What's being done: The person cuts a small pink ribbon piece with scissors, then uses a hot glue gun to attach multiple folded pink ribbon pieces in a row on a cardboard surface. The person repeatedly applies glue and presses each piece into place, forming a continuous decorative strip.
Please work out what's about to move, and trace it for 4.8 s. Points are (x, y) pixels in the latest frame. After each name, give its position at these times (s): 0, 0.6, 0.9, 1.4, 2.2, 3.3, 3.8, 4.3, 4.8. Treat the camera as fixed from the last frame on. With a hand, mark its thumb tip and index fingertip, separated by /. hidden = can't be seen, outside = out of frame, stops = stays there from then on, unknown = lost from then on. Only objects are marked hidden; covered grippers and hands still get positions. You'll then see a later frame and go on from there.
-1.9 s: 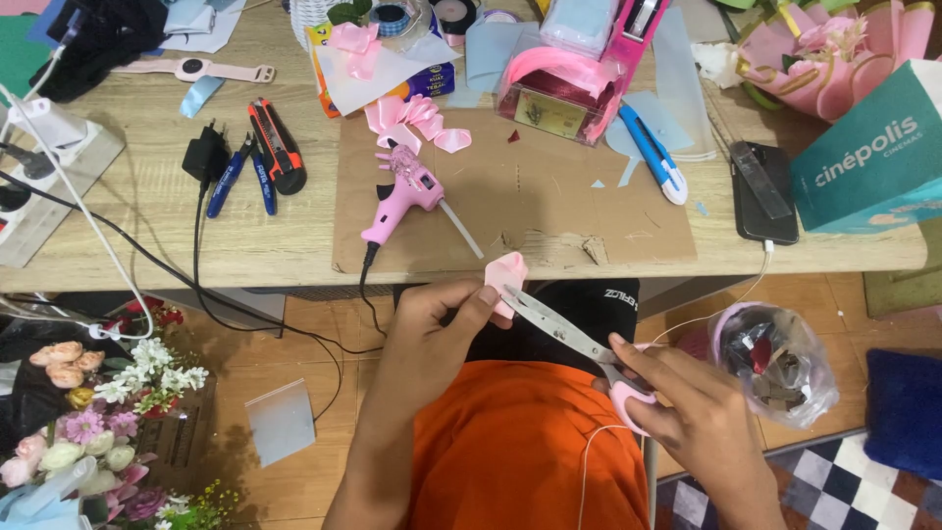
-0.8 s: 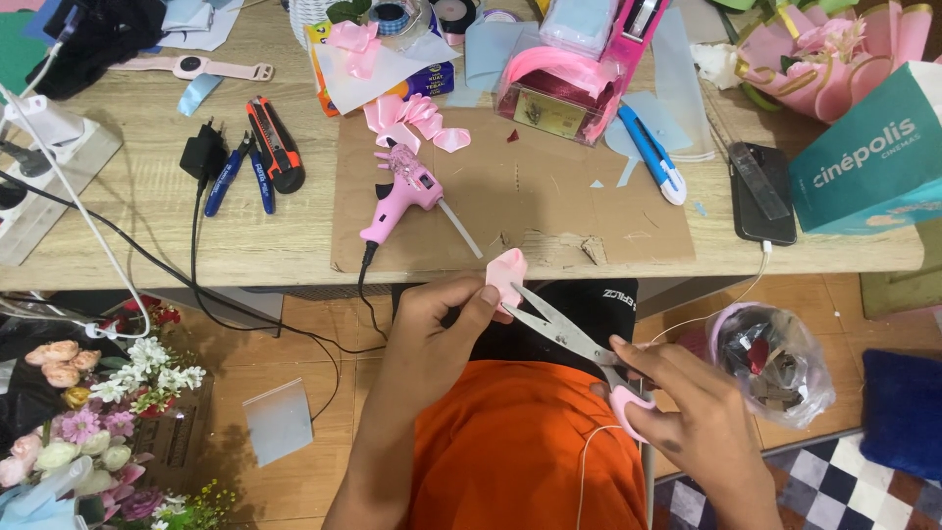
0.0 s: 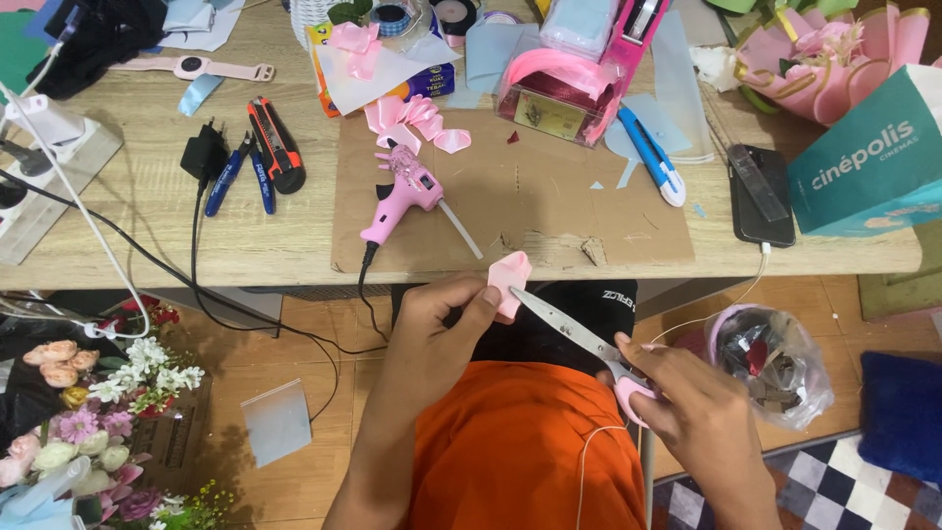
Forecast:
pink-handled scissors: (605, 352) (674, 292) (617, 283) (681, 261) (675, 263) (659, 254) (674, 272) (675, 269) (670, 291)
folded pink ribbon petal: (508, 280) (540, 305) (559, 326) (599, 296) (590, 304) (567, 307) (582, 310) (580, 310) (567, 311)
left hand: (492, 289)/(509, 321) (519, 308)/(536, 343) (542, 325)/(549, 365) (515, 311)/(547, 318) (484, 285)/(489, 323) (484, 293)/(484, 310) (525, 312)/(522, 322) (536, 326)/(546, 303) (568, 331)/(574, 321)
right hand: (624, 384)/(621, 340) (627, 350)/(636, 297) (581, 326)/(593, 276) (629, 300)/(646, 260) (621, 309)/(641, 263) (599, 315)/(622, 258) (614, 315)/(638, 265) (610, 318)/(636, 270) (602, 330)/(631, 292)

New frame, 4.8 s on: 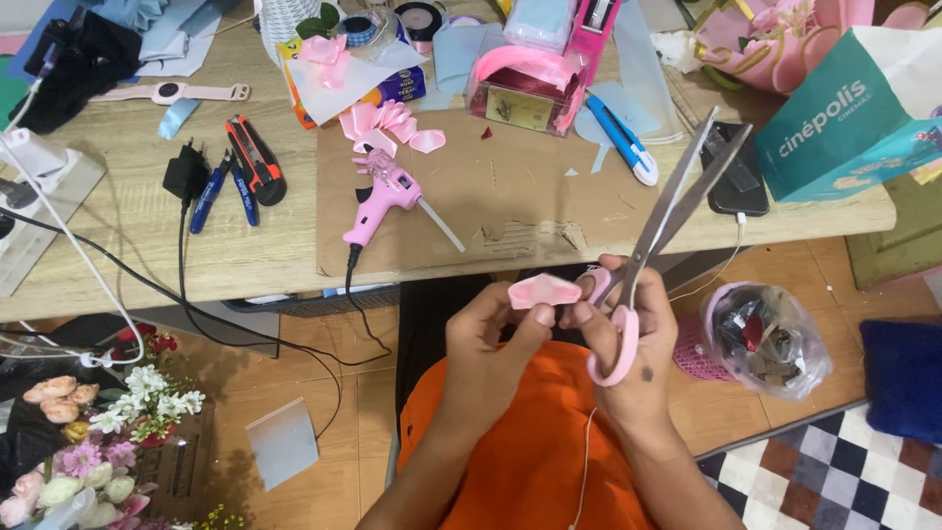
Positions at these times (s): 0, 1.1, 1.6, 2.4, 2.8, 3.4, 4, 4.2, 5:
pink-handled scissors: (637, 261) (606, 207) stops
pink hot glue gun: (387, 190) (387, 190) (387, 190) (387, 190) (387, 190) (387, 190) (387, 190) (387, 190) (373, 227)
folded pink ribbon petal: (543, 291) (540, 343) (533, 290) (530, 295) (529, 285) (515, 315) (456, 206) (451, 131) (425, 158)
left hand: (545, 310)/(550, 301) (486, 323)/(519, 329) (537, 321)/(535, 311) (514, 297)/(513, 303) (515, 303)/(518, 287) (502, 314)/(532, 314) (389, 266)/(407, 262) (340, 259)/(357, 256) (357, 266)/(329, 233)
right hand: (579, 307)/(604, 268) (613, 231)/(615, 199) (557, 300)/(567, 308) (544, 308)/(557, 327) (532, 307)/(527, 313) (517, 338)/(520, 328) (482, 232)/(489, 246) (460, 156)/(477, 173) (426, 173)/(419, 168)

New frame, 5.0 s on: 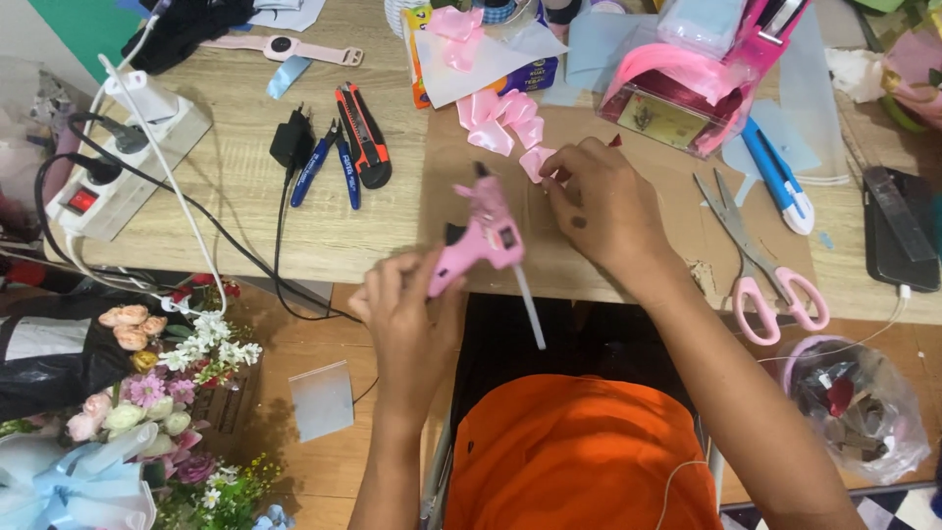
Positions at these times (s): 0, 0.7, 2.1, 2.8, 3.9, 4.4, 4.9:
pink hot glue gun: (486, 238) (430, 202) (421, 197) stops
folded pink ribbon petal: (556, 171) (580, 157) (619, 168) (620, 158) (627, 175) (617, 166) (617, 174)
folded pink ribbon petal: (536, 163) (536, 163) (560, 168) (538, 154) (580, 170) stops
folded pink ribbon petal: (517, 109) (517, 109) (517, 109) (565, 134) (559, 152) stops
left hand: (465, 280)/(443, 241) (432, 251)/(430, 211) (565, 177)/(559, 155) (540, 147)/(526, 129) (582, 174)/(588, 161) stops
right hand: (553, 187)/(548, 180) (573, 171)/(587, 147) (613, 179)/(625, 162) (606, 188)/(576, 123) (639, 190)/(642, 169) (635, 176)/(635, 166) (614, 203)/(608, 189)

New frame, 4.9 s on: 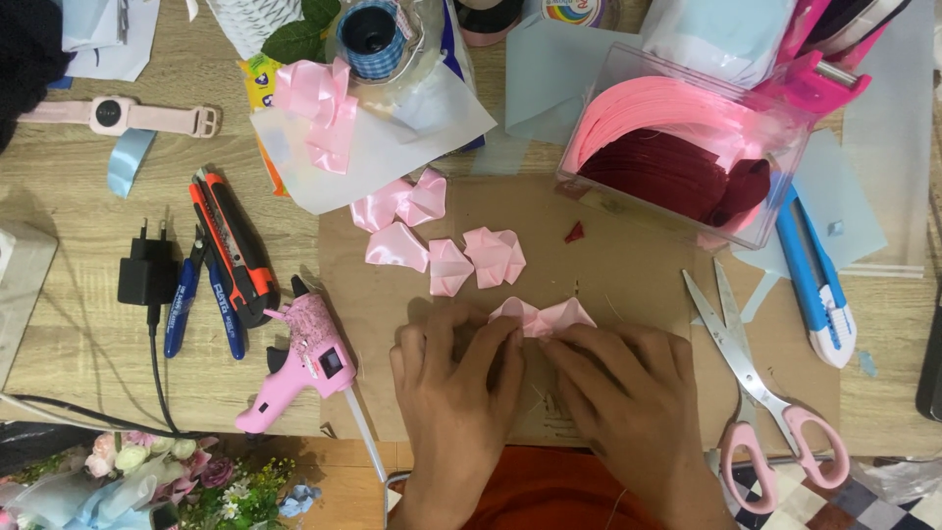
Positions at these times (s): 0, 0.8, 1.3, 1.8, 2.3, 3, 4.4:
pink hot glue gun: (311, 356) (311, 356) (311, 356) (316, 364) (365, 434) (454, 389) (490, 396)
folded pink ribbon petal: (564, 318) (563, 318) (565, 319) (566, 326) (566, 328) (574, 314) (594, 328)
left hand: (511, 327)/(514, 321) (530, 329)/(518, 315) (525, 320)/(514, 311) (309, 420)/(264, 345) (395, 440)/(390, 430) (478, 399)/(467, 389) (516, 404)/(476, 404)
right hand: (559, 359)/(550, 344) (559, 363)/(548, 349) (553, 366)/(546, 336) (567, 373)/(551, 348) (569, 375)/(545, 349) (548, 346)/(543, 314) (586, 350)/(585, 327)

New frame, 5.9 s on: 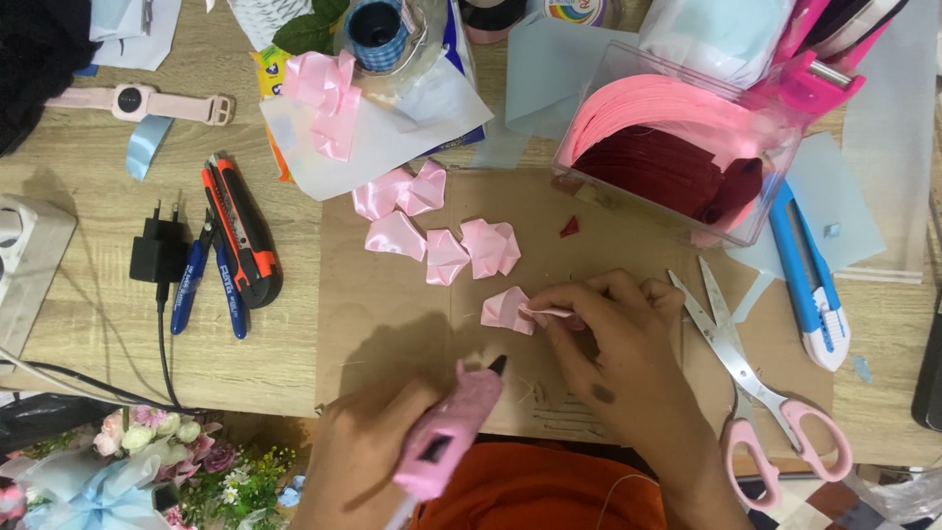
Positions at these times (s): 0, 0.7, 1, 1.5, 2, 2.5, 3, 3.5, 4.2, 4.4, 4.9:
pink hot glue gun: (449, 427) (335, 319) (335, 304) (322, 364) (425, 408) (431, 396) (441, 400) (439, 399) (434, 393) (426, 392) (314, 377)
folded pink ribbon petal: (549, 312) (540, 329) (544, 327) (541, 326) (538, 324) (538, 320) (539, 321) (537, 320) (538, 322) (539, 322) (542, 312)
folded pink ribbon petal: (508, 311) (508, 311) (508, 311) (508, 311) (499, 311) (493, 318) (491, 317) (489, 316) (487, 315) (486, 316) (494, 308)
left hand: (446, 411)/(435, 414) (352, 361)/(306, 305) (391, 357)/(384, 322) (346, 369)/(313, 335) (390, 491)/(367, 463) (456, 397)/(416, 412) (461, 401)/(420, 417) (462, 397)/(418, 415) (460, 393)/(403, 420) (455, 393)/(396, 419) (348, 387)/(299, 376)
right hand: (542, 322)/(529, 314) (532, 336)/(530, 323) (535, 334)/(534, 328) (527, 349)/(471, 325) (486, 338)/(477, 330) (488, 332)/(481, 325) (489, 331)/(485, 326) (483, 335)/(479, 324) (486, 334)/(481, 326) (488, 336)/(482, 327) (512, 330)/(492, 325)

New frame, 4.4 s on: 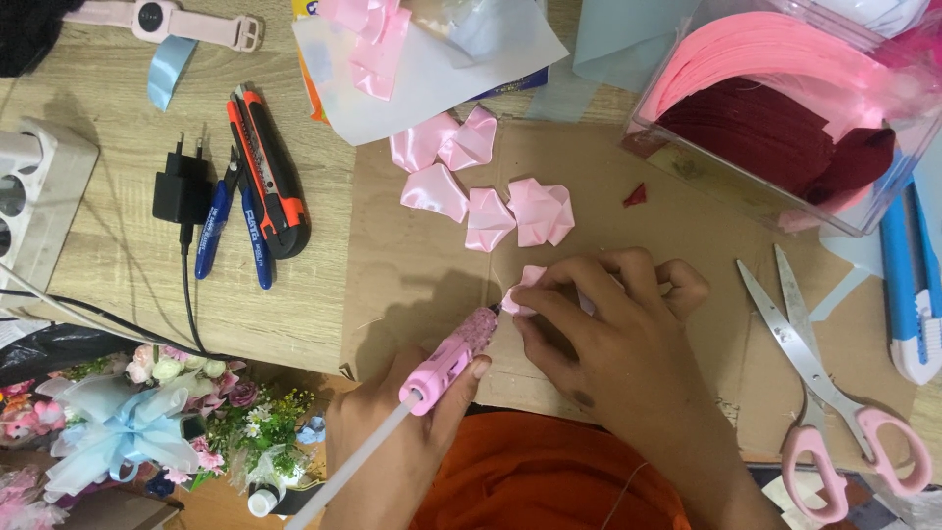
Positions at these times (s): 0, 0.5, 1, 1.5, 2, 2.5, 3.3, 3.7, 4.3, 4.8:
pink hot glue gun: (449, 361) (334, 334) (353, 298) (354, 282) stops
folded pink ribbon petal: (586, 302) (591, 292) (600, 292) (624, 331) (650, 358) outside outside outside outside outside
folded pink ribbon petal: (523, 289) (533, 280) (535, 281) (547, 287) (547, 294) (525, 451) outside outside outside outside
left hand: (482, 368)/(418, 388) (370, 351)/(319, 334) (371, 326)/(335, 284) (502, 268)/(529, 256) (522, 299)/(504, 296) (501, 526)/(523, 488) outside outside outside outside
right hand: (525, 312)/(521, 302) (554, 308)/(532, 301) (604, 298)/(622, 266) (615, 335)/(603, 328) (631, 351)/(614, 343) outside outside outside outside outside

